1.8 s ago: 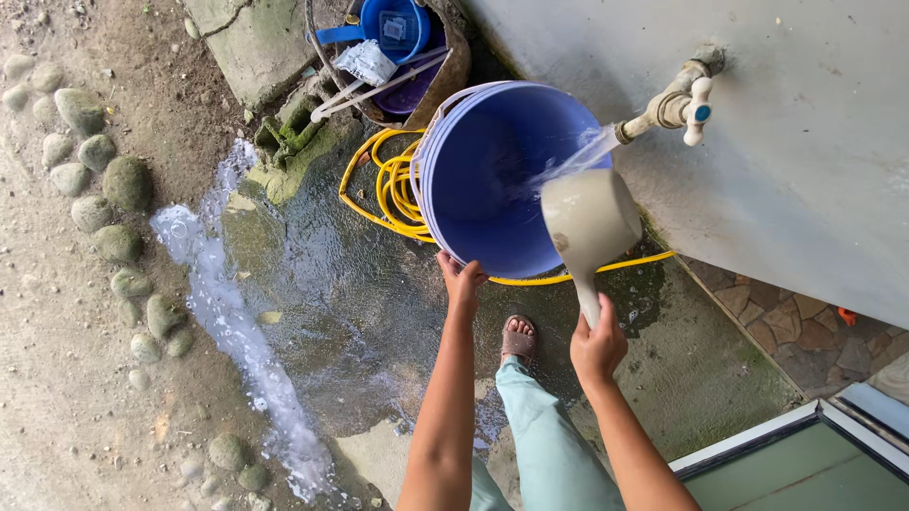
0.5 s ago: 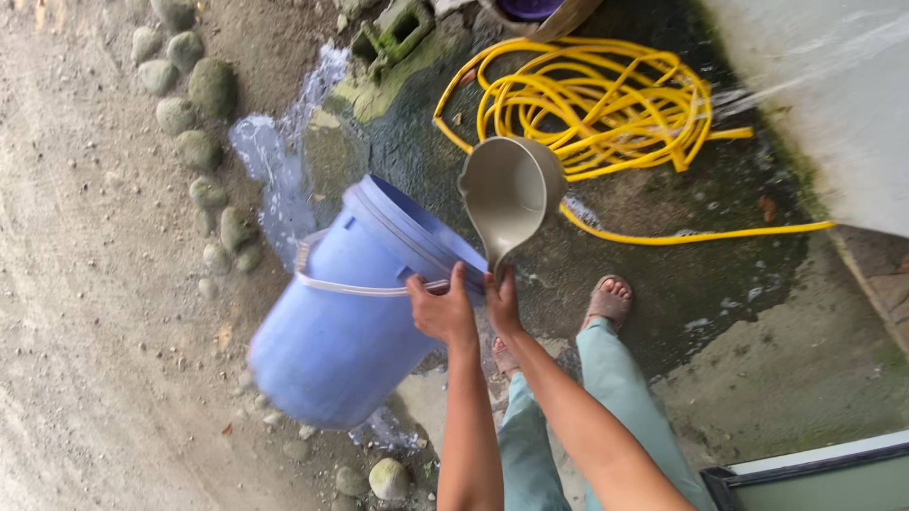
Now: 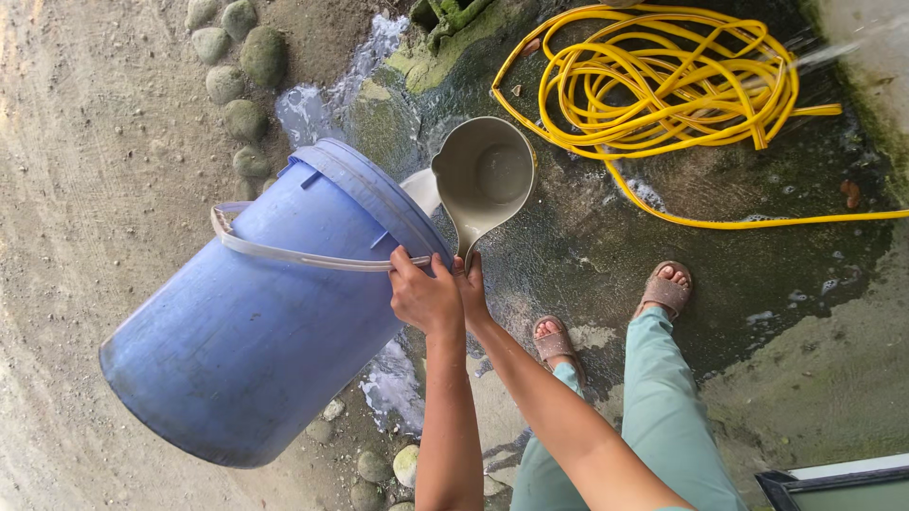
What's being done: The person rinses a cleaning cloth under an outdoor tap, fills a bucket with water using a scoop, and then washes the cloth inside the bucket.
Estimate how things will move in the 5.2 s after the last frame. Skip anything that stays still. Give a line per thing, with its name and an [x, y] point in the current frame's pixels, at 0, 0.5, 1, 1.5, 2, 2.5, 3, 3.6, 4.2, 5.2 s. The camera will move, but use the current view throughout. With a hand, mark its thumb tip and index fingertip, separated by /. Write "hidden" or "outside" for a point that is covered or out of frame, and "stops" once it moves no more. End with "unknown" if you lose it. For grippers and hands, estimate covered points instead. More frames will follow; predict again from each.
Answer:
large blue plastic bucket: [277, 305] [352, 261] [726, 116] [881, 68] [881, 13] [896, 1] [896, 1] [896, 1] [896, 1] [818, 79]
beige plastic water scoop: [483, 176] [534, 151] [755, 95] outside [824, 87] [861, 48] outside stops
left hand: [436, 255]/[400, 250] [488, 224]/[443, 223] [615, 190]/[581, 186] [706, 134]/[695, 108] [741, 89]/[707, 49] [763, 82]/[713, 48] outside outside outside/[876, 27] [691, 122]/[680, 108]
right hand: [457, 258]/[454, 253] [508, 237]/[508, 224] [721, 196]/[727, 185] [881, 108]/[863, 103] [795, 134]/[794, 123] [846, 19]/[844, 19] outside outside outside [748, 161]/[754, 173]

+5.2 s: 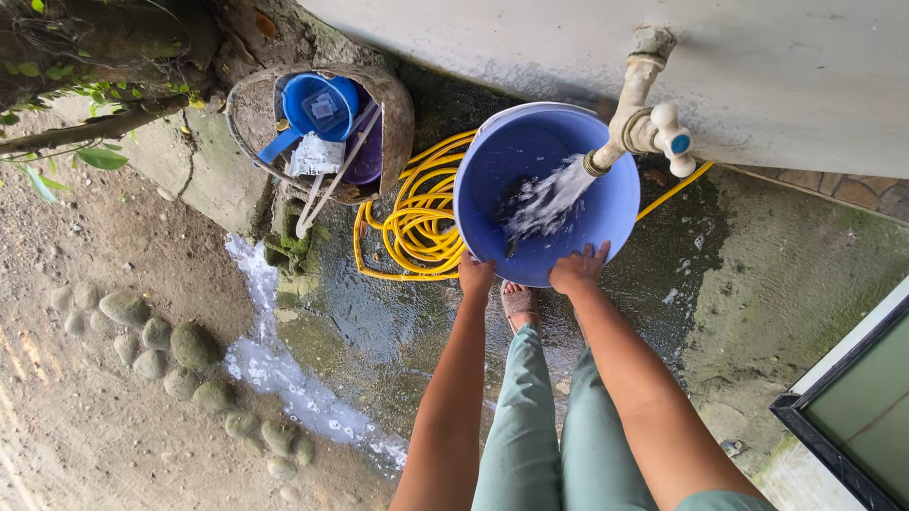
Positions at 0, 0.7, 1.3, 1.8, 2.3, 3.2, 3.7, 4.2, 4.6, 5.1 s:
beige plastic water scoop: [527, 207] [505, 214] [516, 215] [554, 237] [543, 268] [567, 220] [516, 197] [519, 161] [536, 159] [527, 157]
left hand: [493, 261]/[481, 251] [493, 267]/[473, 249] [487, 244]/[471, 236] [485, 250]/[503, 241] [488, 267]/[502, 254] [489, 260]/[496, 250] [543, 193]/[542, 181] [550, 187]/[546, 169] [536, 174]/[521, 181] [541, 164]/[537, 183]
right hand: [550, 266]/[563, 263] [506, 233]/[511, 225] [560, 263]/[564, 265] [567, 281]/[565, 279] [566, 288]/[561, 282] [573, 260]/[581, 223] [532, 179]/[517, 188] [549, 166]/[528, 171] [535, 169]/[522, 178] [549, 165]/[530, 172]

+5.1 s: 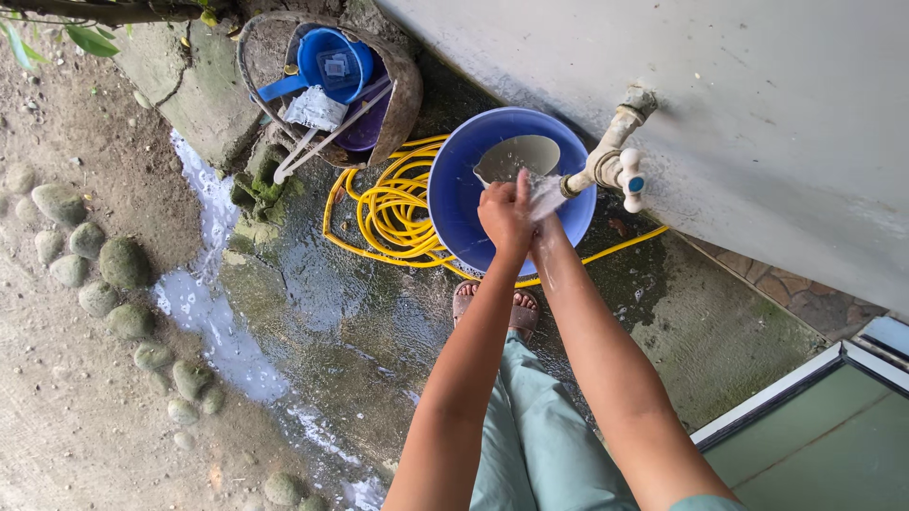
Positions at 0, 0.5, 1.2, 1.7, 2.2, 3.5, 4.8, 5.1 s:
large blue plastic bucket: [511, 192] [511, 192] [510, 199] [478, 230] [347, 349] outside [512, 209] [516, 223]
beige plastic water scoop: [517, 165] [520, 183] [523, 219] [436, 278] [303, 444] hidden [461, 211] [432, 240]
left hand: [527, 177]/[518, 193] [538, 173]/[537, 169] [465, 242]/[452, 236] [446, 296]/[419, 291] [357, 407]/[345, 413] [264, 464]/[249, 493] [464, 268]/[458, 257] [468, 284]/[460, 271]
right hand: [533, 182]/[514, 184] [514, 216]/[509, 208] [532, 291]/[546, 277] [496, 330]/[495, 315] [410, 423]/[413, 393] [327, 489]/[313, 460] [557, 235]/[550, 245] [556, 270]/[541, 279]

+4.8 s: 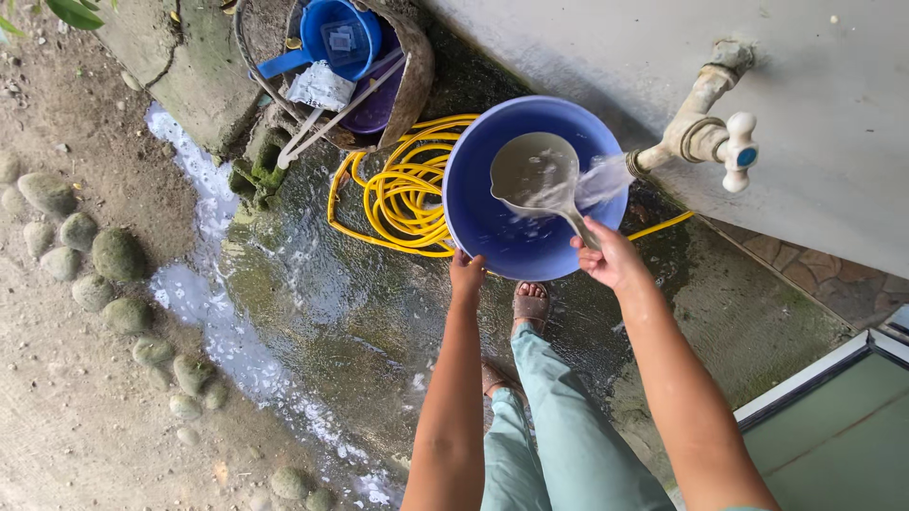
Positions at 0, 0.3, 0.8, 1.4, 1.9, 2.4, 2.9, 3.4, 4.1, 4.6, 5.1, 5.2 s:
large blue plastic bucket: [534, 189] [538, 204] [535, 201] [543, 198] [567, 248] [559, 258] [510, 256] [533, 245] [544, 240] [537, 226] [529, 235] [522, 236]
beige plastic water scoop: [535, 177] [523, 210] [539, 218] [568, 233] [468, 255] [468, 255] [468, 255] [468, 255] [483, 208] [492, 226] [475, 285] [479, 301]
left hand: [483, 253]/[476, 241] [487, 270]/[478, 257] [489, 267]/[479, 257] [507, 275]/[494, 267] [494, 333]/[476, 310] [473, 362]/[453, 324] [463, 347]/[439, 325] [466, 345]/[442, 316] [477, 339]/[456, 314] [485, 321]/[466, 305] stops
right hand: [588, 216]/[580, 226] [590, 253]/[572, 263] [570, 274]/[565, 260] [590, 277]/[588, 264] [516, 303]/[508, 279] [496, 310]/[489, 275] [544, 234]/[537, 198] [537, 219]/[534, 188] [490, 259]/[487, 249] [565, 233]/[585, 229] [567, 298]/[562, 257] [579, 302]/[574, 262]

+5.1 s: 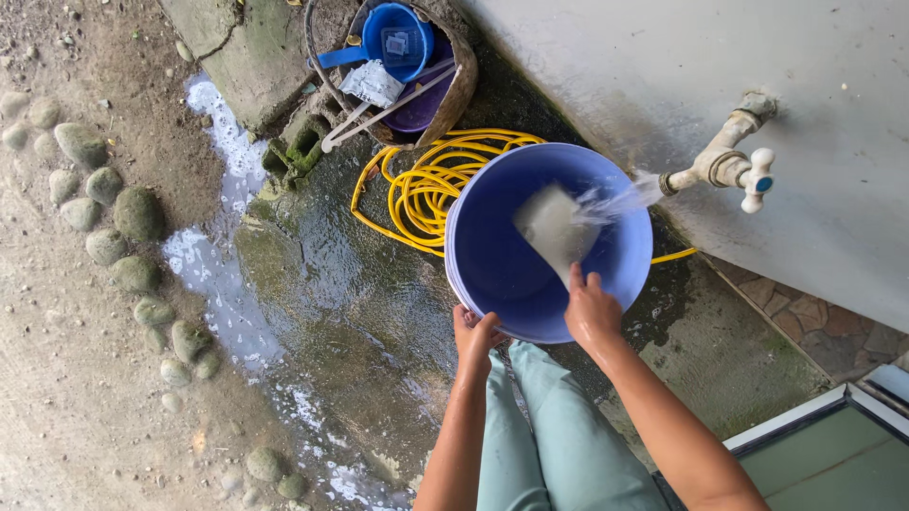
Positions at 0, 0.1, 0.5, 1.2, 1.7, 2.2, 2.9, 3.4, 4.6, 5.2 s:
large blue plastic bucket: [548, 243] [542, 243] [533, 238] [579, 250] [522, 248] [416, 264] [274, 363] [231, 385] [574, 216] [578, 241]
beige plastic water scoop: [557, 229] [568, 230] [660, 282] outside [657, 360] [406, 299] [354, 268] [334, 269] [662, 246] [636, 257]
left hand: [496, 315]/[479, 303] [493, 315]/[475, 302] [487, 299]/[468, 288] [492, 295]/[479, 277] [453, 300]/[442, 283] [400, 325]/[380, 321] [349, 304]/[326, 318] [323, 311]/[302, 317] [499, 254]/[492, 246] [496, 285]/[493, 279]
right hand: [575, 304]/[576, 267] [587, 308]/[586, 271] [617, 357]/[625, 318] [654, 365]/[683, 360] [544, 359]/[571, 351] [449, 340]/[466, 327] [397, 319]/[404, 313] [374, 324]/[379, 325] [611, 317]/[622, 303] [595, 323]/[609, 310]

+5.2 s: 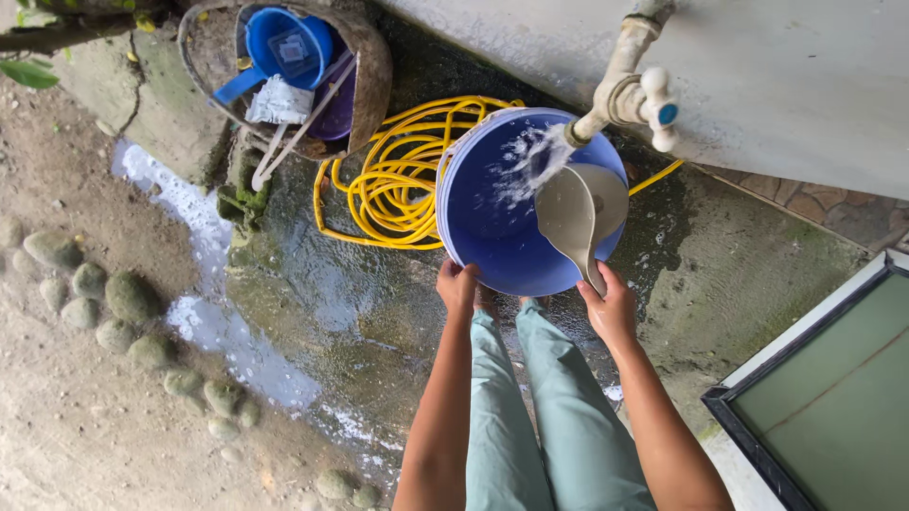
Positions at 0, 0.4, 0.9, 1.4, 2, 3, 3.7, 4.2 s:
large blue plastic bucket: [531, 202] [510, 235] [431, 252] [259, 478] outside [484, 157] [496, 159] [496, 159]
beige plastic water scoop: [581, 212] [559, 218] [443, 255] [373, 277] [315, 335] [505, 159] [489, 179] hidden
left hand: [471, 268]/[468, 262] [467, 301]/[467, 302] [437, 320]/[429, 321] [369, 370]/[335, 371] [318, 397]/[286, 410] [463, 239]/[446, 229] [464, 265]/[466, 273] [479, 282]/[480, 319]
right hand: [577, 281]/[590, 263] [575, 299]/[584, 271] [499, 320]/[505, 287] [414, 344]/[419, 328] [359, 382]/[360, 386] [520, 240]/[525, 220] [570, 261]/[580, 277] [682, 311]/[687, 319]

